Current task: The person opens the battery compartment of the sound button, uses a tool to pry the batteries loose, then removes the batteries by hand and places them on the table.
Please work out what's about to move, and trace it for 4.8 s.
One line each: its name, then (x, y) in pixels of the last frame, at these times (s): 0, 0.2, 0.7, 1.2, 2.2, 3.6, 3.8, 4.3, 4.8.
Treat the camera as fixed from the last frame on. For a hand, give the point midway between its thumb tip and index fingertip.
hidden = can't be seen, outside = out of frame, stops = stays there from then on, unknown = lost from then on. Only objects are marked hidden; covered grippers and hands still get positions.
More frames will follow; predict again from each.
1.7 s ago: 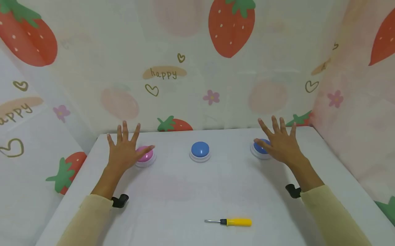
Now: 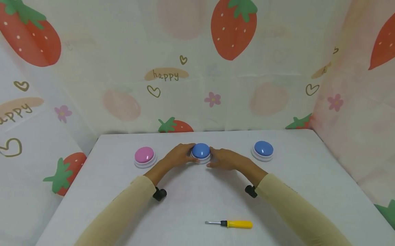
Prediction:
blue and white sound button: (201, 153) (200, 153) (202, 151) (203, 156) (210, 166) (215, 174) (215, 177) stops
white battery cover: hidden hidden hidden hidden hidden (208, 176) (209, 181) (211, 184) (212, 186)
left hand: (196, 151) (196, 151) (196, 149) (197, 152) (203, 169) (206, 173) (207, 173) (209, 175) (210, 176)
right hand: (206, 154) (206, 153) (207, 151) (208, 156) (213, 161) (215, 167) stops

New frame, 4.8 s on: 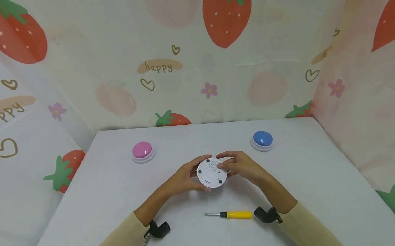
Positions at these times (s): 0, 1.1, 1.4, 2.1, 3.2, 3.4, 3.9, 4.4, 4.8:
blue and white sound button: (212, 172) (206, 175) stops
right hand: (213, 159) (213, 164) (208, 173) (205, 179) (206, 180) (207, 180) (207, 178) (209, 178) (214, 173)

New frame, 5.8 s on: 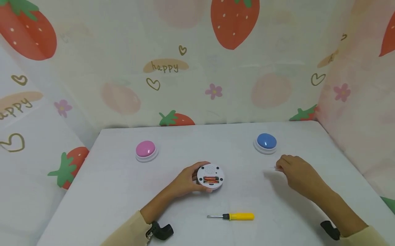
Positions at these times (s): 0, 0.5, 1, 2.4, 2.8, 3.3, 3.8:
white battery cover: (273, 169) (283, 170) (284, 172) stops
yellow-handled screwdriver: (232, 217) (232, 217) (232, 217) (232, 217) (231, 215) (232, 203) (235, 173)
right hand: (270, 167) (282, 168) (283, 171) (229, 209) (228, 210) (230, 202) (231, 174)

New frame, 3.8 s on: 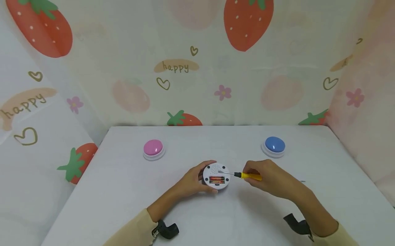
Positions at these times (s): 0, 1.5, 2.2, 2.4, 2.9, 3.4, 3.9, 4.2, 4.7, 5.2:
right hand: (239, 177) (238, 169) (234, 173) (233, 174) (233, 173) (231, 174) (233, 175) (232, 175) (235, 172) (236, 172)

